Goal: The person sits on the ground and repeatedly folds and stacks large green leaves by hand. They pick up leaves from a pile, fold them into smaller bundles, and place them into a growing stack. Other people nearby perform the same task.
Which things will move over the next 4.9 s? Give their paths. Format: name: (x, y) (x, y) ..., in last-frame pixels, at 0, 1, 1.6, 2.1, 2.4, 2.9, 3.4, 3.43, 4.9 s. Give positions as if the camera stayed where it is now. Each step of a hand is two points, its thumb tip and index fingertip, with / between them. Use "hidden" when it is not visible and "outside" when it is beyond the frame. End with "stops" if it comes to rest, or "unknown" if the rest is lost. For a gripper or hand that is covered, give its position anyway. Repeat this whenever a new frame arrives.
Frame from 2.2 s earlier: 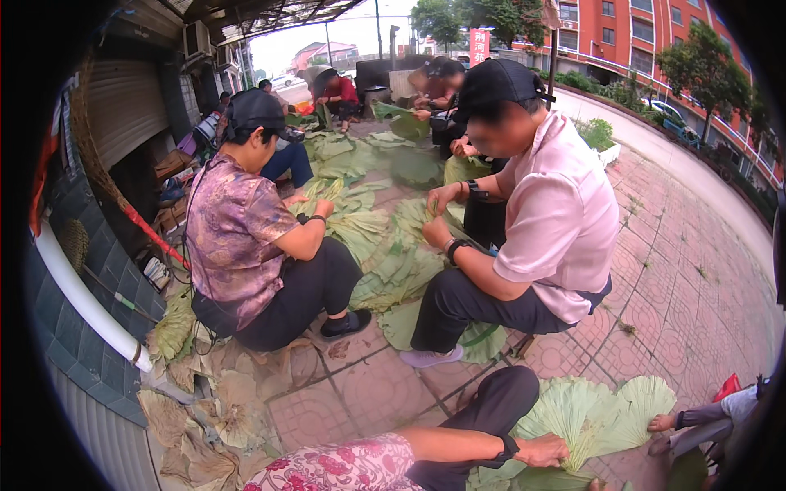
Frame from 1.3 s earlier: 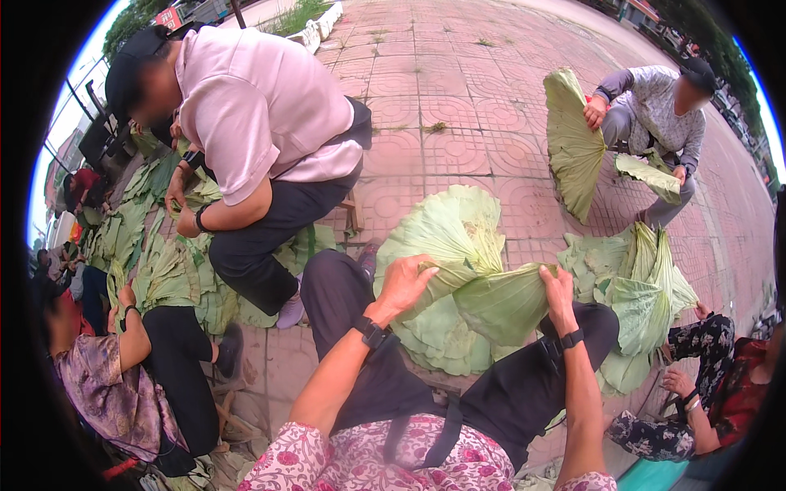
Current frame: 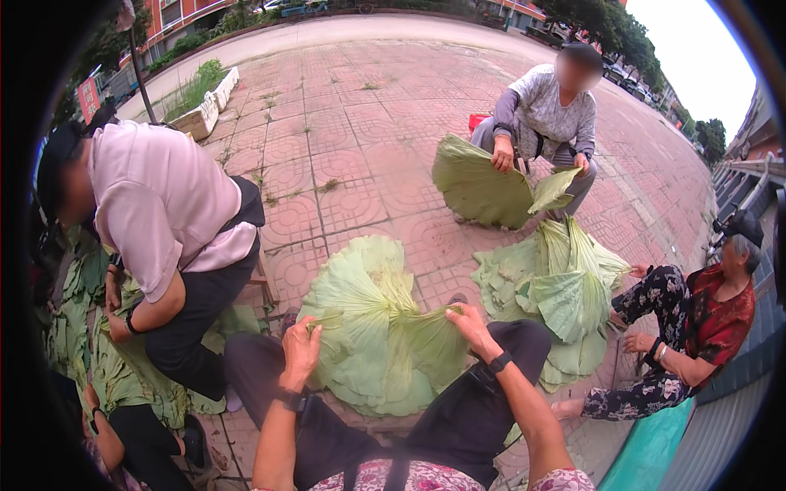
small folded green lotus leaf: (432, 344) (551, 278) (566, 302) (566, 302) (566, 302) hidden hidden hidden hidden
large pale green lotus leaf: (481, 187) (481, 187) (481, 187) (481, 187) (482, 195) (389, 345) (382, 343) (376, 339) (364, 372)
left hand: (318, 328)/(314, 321) (355, 320)/(352, 320) (363, 344)/(357, 343) (345, 363)/(348, 351) (353, 360)/(351, 355) (359, 310)/(343, 276) (346, 319)/(342, 308) (345, 318)/(343, 307) (373, 318)/(364, 318)
right hand: (446, 312)/(443, 313) (575, 287)/(576, 269) (500, 251)/(508, 239) (510, 236)/(531, 227) (491, 234)/(496, 230) (421, 354)/(420, 344) (420, 322)/(412, 291) (409, 320)/(402, 293) (381, 319)/(385, 313)

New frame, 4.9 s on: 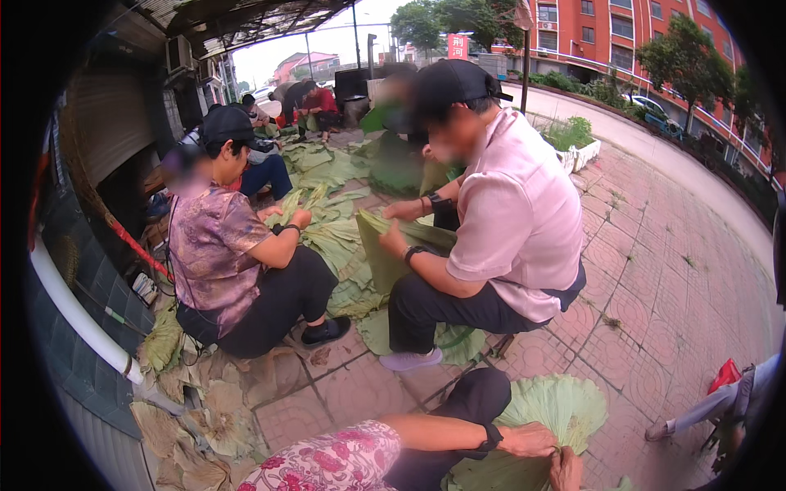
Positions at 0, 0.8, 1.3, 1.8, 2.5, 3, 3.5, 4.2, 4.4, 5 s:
large pale green lotus leaf: (504, 471) (533, 478) (533, 485) (529, 483) (532, 486) (543, 490) outside (562, 487) (578, 479) (561, 476)
left hand: (548, 448)/(543, 441) (537, 466)/(532, 457) (537, 466)/(528, 462) (547, 458)/(537, 455) (517, 482)/(516, 473) (519, 487)/(514, 482) outside/(514, 486) (534, 490)/(526, 484) (540, 487)/(531, 483) (539, 478)/(535, 464)
right hand: (551, 454)/(556, 453) (539, 470)/(544, 468) (533, 474)/(536, 475) (547, 463)/(548, 466) (523, 483)/(522, 488) (516, 490)/outside outside (537, 489)/outside (543, 488)/outside (552, 471)/(546, 480)

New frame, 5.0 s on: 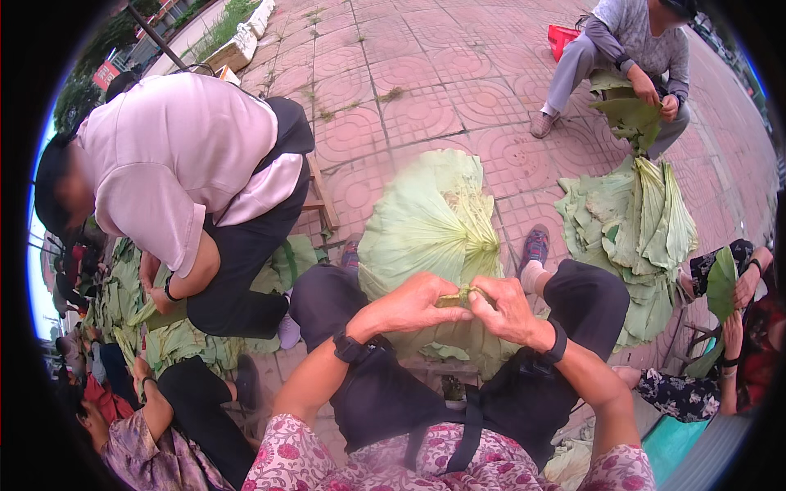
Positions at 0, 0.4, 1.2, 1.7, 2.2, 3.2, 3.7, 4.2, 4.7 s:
large pale green lotus leaf: (464, 331) (464, 323) (473, 307) (447, 327) (458, 309) (466, 316) (447, 306) (442, 305) (430, 291)
left hand: (468, 314)/(448, 302) (468, 287)/(450, 281) (448, 277)/(442, 271) (469, 292)/(462, 281) (452, 293)/(446, 283) (473, 288)/(470, 286) (471, 284)/(468, 281) (462, 283)/(459, 277) (459, 296)/(456, 293)
right hand: (472, 292)/(481, 301) (479, 258)/(479, 272) (487, 257)/(481, 254) (478, 299)/(469, 277) (475, 294)/(477, 289) (481, 298)/(494, 292) (476, 294)/(485, 284) (466, 294)/(474, 285) (463, 293)/(471, 286)

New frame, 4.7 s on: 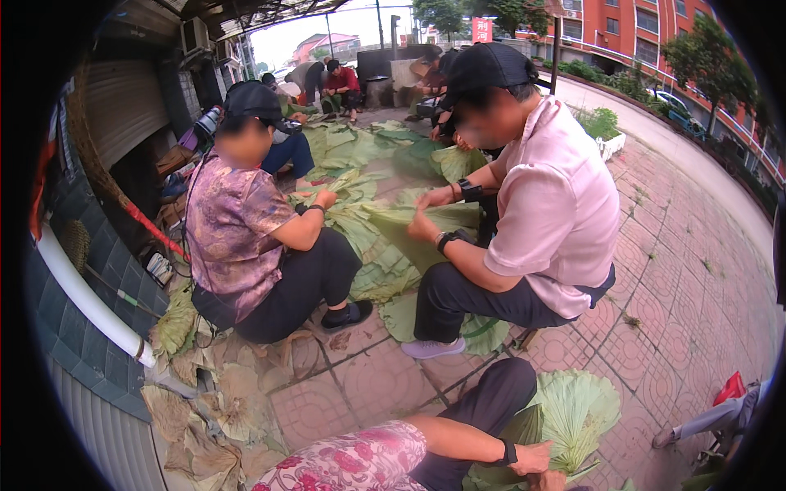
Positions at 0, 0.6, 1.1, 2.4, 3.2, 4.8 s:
large pale green lotus leaf: (522, 448) (529, 438) (533, 436) (539, 443) (541, 441) (547, 461)
left hand: (528, 469)/(530, 466) (525, 461)/(530, 458) (527, 461)/(534, 456) (530, 462)/(533, 459) (526, 462)/(529, 459) (535, 436)/(541, 437)
right hand: (532, 471)/(537, 472) (529, 470)/(534, 472) (530, 471)/(534, 474) (533, 477)/(535, 484) (532, 484)/(539, 483) (540, 490)/outside

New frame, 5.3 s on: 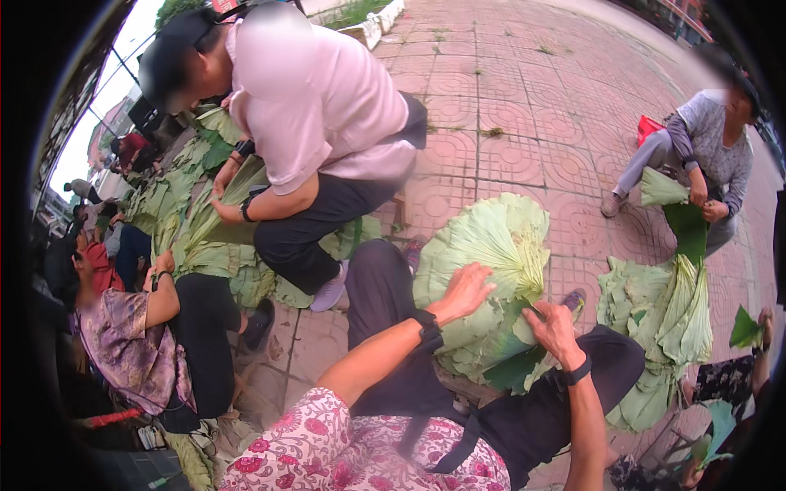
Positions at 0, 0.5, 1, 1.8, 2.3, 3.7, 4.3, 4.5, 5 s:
large pale green lotus leaf: (484, 288) (483, 270) (502, 277) (494, 259) (496, 242) stops
dark green lotus leaf: (516, 363) (520, 356) (524, 348) (513, 322) (511, 320) (506, 324) (514, 344) (508, 329) (510, 339)
left hand: (491, 290)/(489, 274) (516, 339)/(502, 337) (524, 295)/(529, 283) (526, 280)/(519, 283) (513, 268)/(505, 249) (528, 281)/(523, 274) (532, 288)/(526, 282) (514, 282)/(512, 279) (516, 291)/(508, 288)
right hand: (527, 313)/(533, 315) (467, 354)/(481, 354) (549, 281)/(557, 269) (533, 265)/(528, 268) (528, 277)/(527, 279) (540, 281)/(543, 269) (543, 286)/(543, 283) (525, 282)/(526, 275) (527, 292)/(529, 287)

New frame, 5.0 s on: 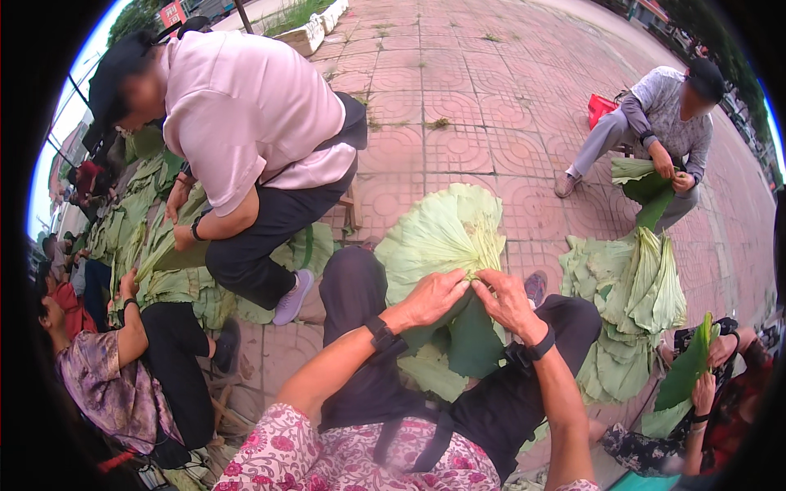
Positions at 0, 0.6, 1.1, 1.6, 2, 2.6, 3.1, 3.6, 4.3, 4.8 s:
dark green lotus leaf: (467, 334) (460, 343) (444, 347) (456, 343) (439, 334) (441, 334) (440, 329) (437, 327) (444, 295) (440, 307)
left hand: (466, 285)/(457, 283) (461, 288)/(452, 291) (450, 286)/(440, 290) (475, 293)/(464, 294) (475, 310)/(467, 303) (477, 308)/(481, 303) (466, 290)/(458, 285) (467, 303)/(482, 304) (465, 262)/(467, 269) (468, 274)/(458, 272)
right hand: (476, 284)/(479, 279) (468, 290)/(476, 297) (455, 291)/(461, 294) (478, 287)/(482, 288) (479, 300)/(481, 287) (484, 294)/(479, 291) (468, 284)/(469, 277) (490, 295)/(488, 297) (486, 264)/(484, 282) (470, 253)/(467, 266)

